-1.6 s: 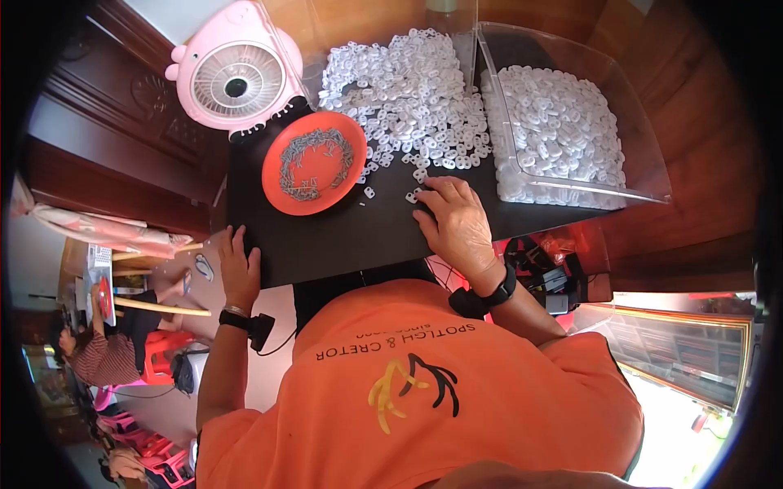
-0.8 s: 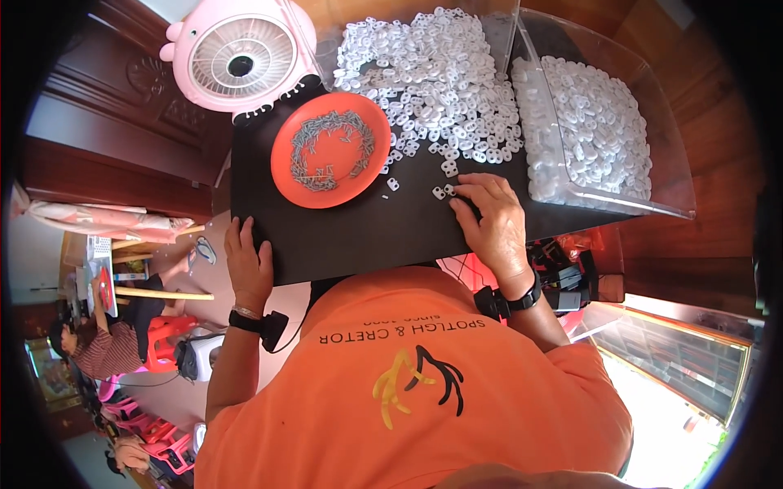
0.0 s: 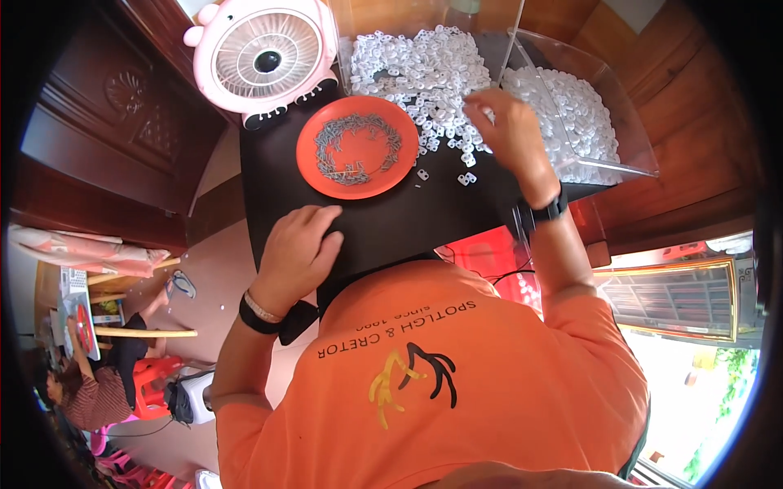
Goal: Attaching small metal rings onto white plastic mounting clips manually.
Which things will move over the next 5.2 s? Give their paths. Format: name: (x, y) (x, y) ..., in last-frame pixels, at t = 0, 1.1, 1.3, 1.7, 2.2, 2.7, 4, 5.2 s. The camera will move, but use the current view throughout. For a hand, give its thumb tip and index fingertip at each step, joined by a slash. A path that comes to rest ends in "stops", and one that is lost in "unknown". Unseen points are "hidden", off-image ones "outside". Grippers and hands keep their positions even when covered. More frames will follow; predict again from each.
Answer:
white plastic clip: (422, 175) (422, 175) (422, 175) (388, 161) (342, 144) (329, 140) (315, 136) (342, 147)
left hand: (335, 235)/(337, 211) outside outside/(413, 18) (324, 134)/(341, 145) (327, 135)/(356, 149) (327, 140)/(331, 154) (310, 136)/(317, 144) (337, 147)/(346, 155)
right hand: (472, 111)/(472, 102) (433, 144)/(437, 136) (439, 146)/(443, 140) (427, 175)/(431, 168) (349, 142)/(345, 134) (345, 140)/(340, 131) (364, 139)/(361, 139) (348, 136)/(342, 138)

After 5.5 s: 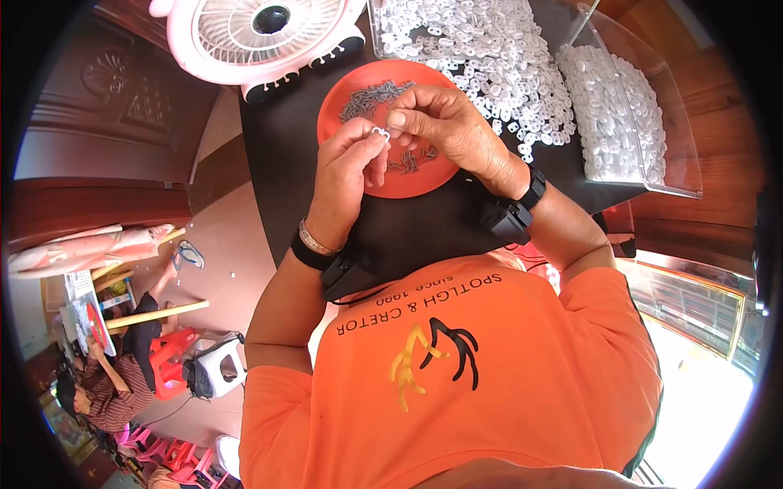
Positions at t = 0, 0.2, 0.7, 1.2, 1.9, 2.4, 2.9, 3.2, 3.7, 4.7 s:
white plastic clip: (382, 133) (383, 131) (384, 133) (377, 136) (374, 130) (379, 132) (381, 132) (365, 124) (377, 132) (379, 135)
white plastic clip cap: hidden hidden hidden hidden hidden (478, 95) (430, 111) (385, 129) (390, 115) (380, 128)
small metal pin: (388, 127) (387, 125) (385, 127) (383, 125) (380, 123) (385, 125) (384, 125) (368, 115) (382, 124) hidden
left hand: (377, 135)/(385, 150) (378, 133)/(386, 147) (380, 135)/(386, 151) (380, 139)/(382, 159) (371, 130)/(376, 146) (376, 133)/(380, 148) (374, 133)/(387, 143) (353, 126)/(371, 136) (374, 134)/(379, 147) (376, 137)/(382, 150)
right hand: (392, 121)/(391, 129) (390, 117)/(390, 127) (391, 121)/(389, 128) (387, 129)/(389, 137) (495, 73)/(494, 67) (479, 99)/(479, 93) (419, 134)/(408, 123) (392, 140)/(379, 131) (400, 110)/(389, 105) (392, 135)/(384, 124)

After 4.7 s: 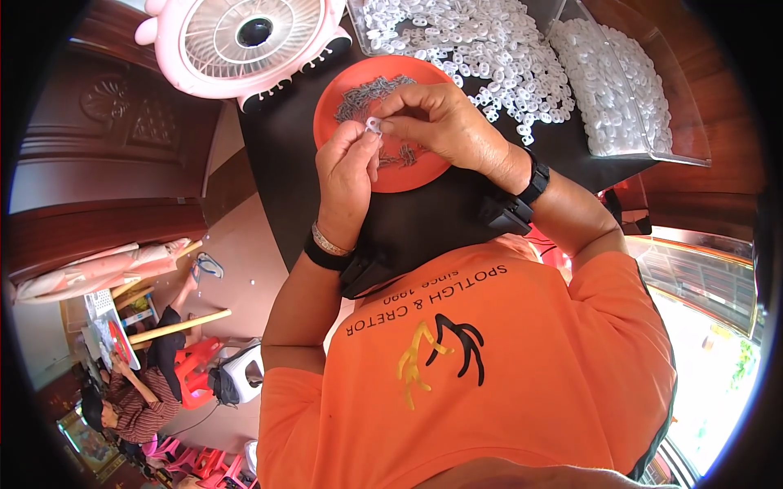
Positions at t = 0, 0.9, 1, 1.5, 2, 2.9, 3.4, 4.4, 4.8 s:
white plastic clip: hidden hidden hidden hidden hidden hidden (472, 67) (403, 103) (358, 121)
right hand: (386, 130)/(377, 120) (383, 148)/(372, 122) (385, 147)/(376, 124) (391, 143)/(386, 126) (510, 9)/outside (464, 69)/(462, 60) (467, 74)/(463, 65) (405, 95)/(395, 91) (369, 119)/(364, 116)

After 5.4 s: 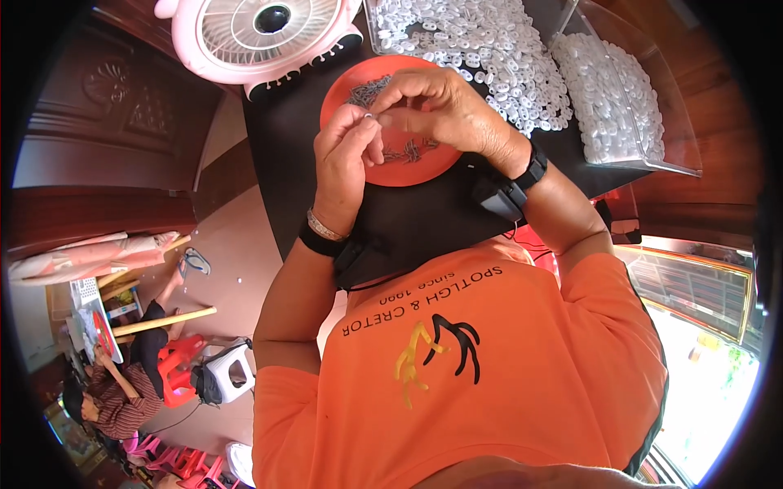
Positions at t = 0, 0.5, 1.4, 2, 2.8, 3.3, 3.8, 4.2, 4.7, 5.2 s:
white plastic clip: (369, 116) (361, 119) (368, 121) (359, 115) (374, 121) (382, 127) (389, 131) (373, 121) (375, 122) (380, 123)
white plastic clip cap: hidden hidden hidden hidden hidden hidden hidden hidden (464, 67) (410, 91)
left hand: (366, 119)/(375, 129) (356, 121)/(363, 131) (364, 123)/(372, 132) (354, 117)/(362, 127) (370, 122)/(376, 133) (379, 127)/(381, 142) (381, 129)/(384, 138) (370, 121)/(373, 134) (370, 124)/(375, 135) (378, 124)/(379, 136)
right hand: (388, 117)/(381, 109) (409, 116)/(412, 105) (402, 106)/(402, 97) (399, 112)/(401, 107) (387, 105)/(381, 109) (381, 116)/(386, 123) (383, 122)/(388, 119) (482, 45)/(484, 43) (466, 72)/(467, 70) (412, 83)/(402, 82)

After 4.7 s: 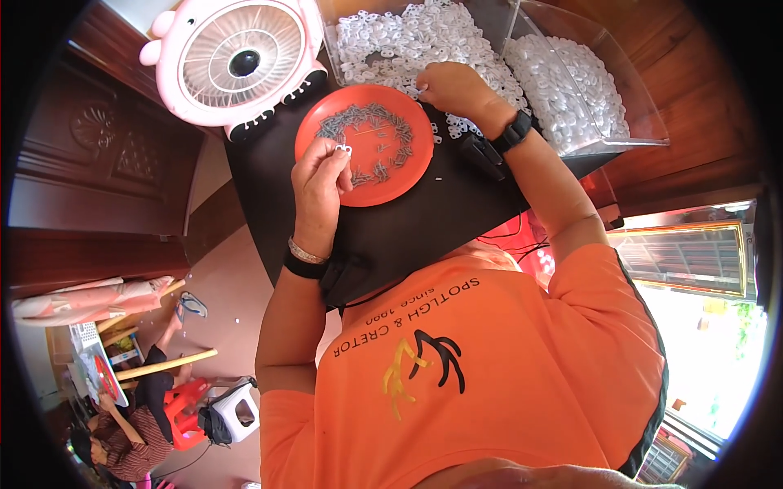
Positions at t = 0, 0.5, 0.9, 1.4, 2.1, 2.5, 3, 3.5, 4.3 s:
white plastic clip cap: (423, 87) (373, 117) (355, 135) (356, 139) (355, 142) (352, 148) (347, 148) (346, 148) (353, 156)
right hand: (426, 92)/(427, 89) (374, 109)/(365, 109) (357, 128)/(349, 129) (358, 132)/(351, 132) (357, 137)/(351, 137) (356, 142)/(348, 142) (354, 148)/(342, 141) (354, 163)/(337, 140) (349, 173)/(343, 150)

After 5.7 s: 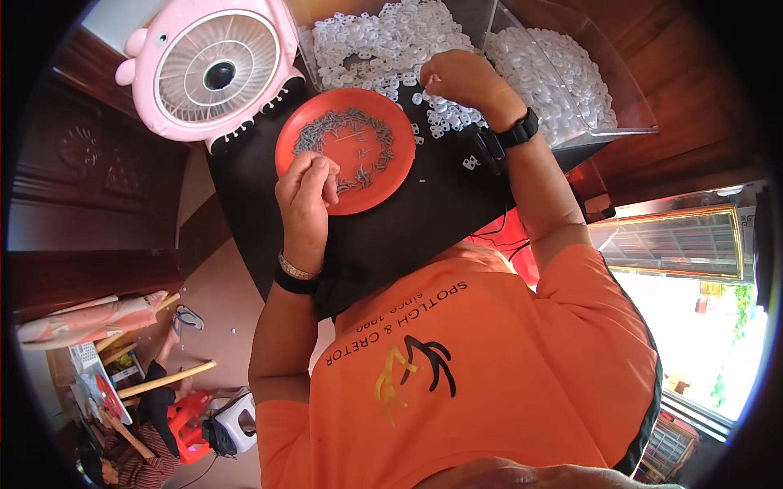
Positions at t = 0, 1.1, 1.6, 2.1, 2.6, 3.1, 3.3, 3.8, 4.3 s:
white plastic clip: hidden (391, 113) (345, 165) (340, 159) (321, 155) (320, 155) (324, 157) (325, 157) (331, 159)
left hand: (319, 159)/(332, 172) (328, 156)/(340, 169) (335, 158)/(345, 169) (335, 158)/(344, 164) (318, 158)/(326, 165) (311, 156)/(321, 164) (316, 158)/(326, 167) (321, 158)/(330, 165) (324, 162)/(335, 164)
right hand: (432, 84)/(429, 80) (397, 117)/(397, 110) (352, 158)/(348, 149) (331, 148)/(331, 140) (350, 152)/(346, 148) (358, 151)/(356, 144) (352, 142)/(347, 134) (346, 133)/(337, 129) (335, 149)/(326, 145)

